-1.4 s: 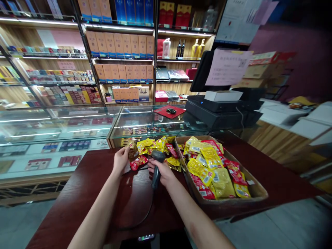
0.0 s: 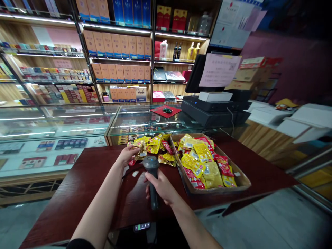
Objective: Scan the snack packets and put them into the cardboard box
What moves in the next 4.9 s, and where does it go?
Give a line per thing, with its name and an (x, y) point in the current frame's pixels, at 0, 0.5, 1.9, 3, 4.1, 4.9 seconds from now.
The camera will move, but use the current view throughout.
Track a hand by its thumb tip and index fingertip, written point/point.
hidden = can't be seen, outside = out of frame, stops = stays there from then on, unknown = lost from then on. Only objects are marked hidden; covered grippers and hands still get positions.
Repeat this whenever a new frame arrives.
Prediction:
gray barcode scanner: (152, 176) (147, 180) (149, 182) (234, 167) (158, 174) (158, 170)
gold foil snack packet: (143, 155) (140, 153) (143, 155) (210, 167) (213, 180) (213, 180)
red snack packet: (132, 163) (132, 163) (132, 163) (132, 163) (133, 160) (144, 158)
right hand: (146, 172)/(148, 173) (140, 180)/(141, 176) (142, 180)/(144, 177) (227, 159)/(225, 155) (153, 168)/(153, 167) (153, 165)/(152, 163)

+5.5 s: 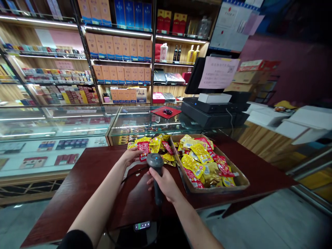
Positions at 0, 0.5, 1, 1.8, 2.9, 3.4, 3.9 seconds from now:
gray barcode scanner: (156, 172) (151, 177) (150, 177) (153, 174) (215, 148) (178, 159) (167, 166)
red snack packet: (143, 150) (145, 147) (145, 148) (146, 148) (198, 146) stops
yellow snack packet: (168, 158) (168, 158) (168, 158) (168, 158) (168, 158) (167, 158) (151, 165)
gold foil snack packet: (165, 162) (165, 162) (165, 162) (165, 162) (165, 162) (157, 168) (149, 174)
left hand: (145, 151)/(143, 149) (146, 148)/(145, 146) (146, 149)/(145, 147) (148, 150)/(145, 148) (190, 143)/(188, 143) (169, 166)/(174, 158) (150, 177)/(153, 168)
right hand: (150, 168)/(151, 169) (146, 174)/(147, 175) (145, 174)/(146, 174) (148, 171)/(148, 169) (213, 139)/(206, 140) (175, 151)/(172, 151) (163, 159)/(162, 160)

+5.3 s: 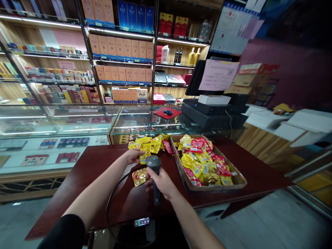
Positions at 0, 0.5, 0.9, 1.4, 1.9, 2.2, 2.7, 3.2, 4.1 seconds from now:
gray barcode scanner: (154, 174) (152, 179) (151, 180) (152, 179) (182, 154) (202, 141) (189, 148) (162, 168) (161, 168)
yellow snack packet: hidden (147, 155) (147, 155) (148, 155) (169, 147) (187, 138) (178, 140) stops
gold foil snack packet: (140, 176) (140, 176) (140, 176) (140, 176) (140, 176) (140, 176) (140, 176) (149, 172) (148, 166)
right hand: (147, 167)/(148, 169) (145, 173)/(146, 174) (144, 174)/(146, 175) (146, 172)/(147, 173) (179, 146)/(177, 145) (200, 132)/(196, 135) (186, 140)/(184, 141) (156, 160)/(157, 164) (155, 161)/(155, 162)

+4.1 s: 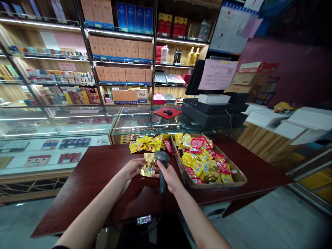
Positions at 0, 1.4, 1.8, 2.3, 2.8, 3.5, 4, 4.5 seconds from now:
gray barcode scanner: (162, 167) (153, 177) (154, 177) (160, 171) (209, 157) (192, 157) (164, 151) (166, 155)
gold foil snack packet: (149, 165) (146, 154) (147, 153) (148, 155) (189, 145) (203, 170) stops
left hand: (147, 165)/(150, 159) (150, 153)/(145, 153) (151, 153)/(146, 153) (153, 152)/(148, 152) (192, 144)/(190, 144) (164, 142)/(162, 141) (149, 145)/(150, 142) (153, 154)/(154, 147)
right hand: (156, 160)/(156, 161) (146, 171)/(148, 174) (147, 171)/(148, 174) (154, 166)/(155, 165) (205, 149)/(202, 148) (188, 151)/(186, 148) (160, 146)/(160, 147) (162, 149)/(162, 150)

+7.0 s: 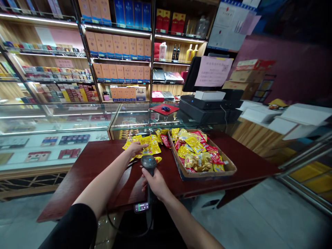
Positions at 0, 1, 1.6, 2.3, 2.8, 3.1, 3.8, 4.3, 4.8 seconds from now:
gray barcode scanner: (149, 173) (150, 173) (203, 140) (187, 145) (169, 155) (165, 157) (156, 161) (150, 171) (150, 172)
yellow snack packet: (148, 146) (148, 146) (182, 133) (200, 139) stops
yellow and red snack packet: (157, 160) (157, 160) (157, 160) (157, 160) (152, 159) (148, 154) (145, 146) stops
left hand: (151, 145)/(144, 146) (150, 146)/(143, 147) (189, 134)/(186, 133) (169, 139)/(168, 136) (152, 160)/(157, 156) (147, 150)/(145, 147) (145, 143)/(143, 142) (144, 143)/(142, 141) (147, 143)/(145, 141)
right hand: (143, 168)/(145, 169) (143, 168)/(146, 169) (198, 133)/(196, 134) (182, 139)/(181, 139) (164, 149)/(165, 150) (159, 150)/(160, 151) (150, 155)/(150, 157) (143, 166)/(145, 168) (142, 167)/(145, 168)

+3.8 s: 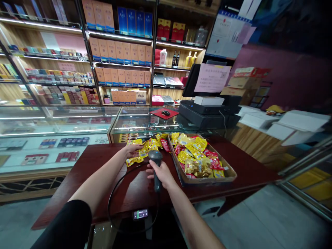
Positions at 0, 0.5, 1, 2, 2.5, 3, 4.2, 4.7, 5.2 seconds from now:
gray barcode scanner: (156, 166) (150, 176) (150, 177) (155, 173) (196, 148) (199, 145) (153, 167) (161, 163) (156, 167)
yellow and red snack packet: (145, 150) (144, 151) (147, 151) (150, 150) (186, 138) (190, 138) hidden hidden hidden
yellow snack packet: (134, 160) (134, 160) (134, 160) (134, 160) hidden hidden (138, 167) (146, 149) (150, 148)
left hand: (145, 147)/(143, 146) (144, 147)/(142, 145) (147, 148)/(145, 145) (149, 148)/(147, 146) (187, 137)/(184, 135) (183, 132)/(181, 130) (138, 167)/(135, 165) (149, 147)/(143, 147) (150, 142)/(147, 141)
right hand: (150, 160)/(150, 162) (143, 171)/(145, 173) (142, 172)/(145, 173) (149, 167)/(150, 167) (191, 141)/(189, 141) (196, 138)/(193, 139) (148, 160)/(149, 163) (155, 159)/(154, 161) (151, 163)/(151, 165)

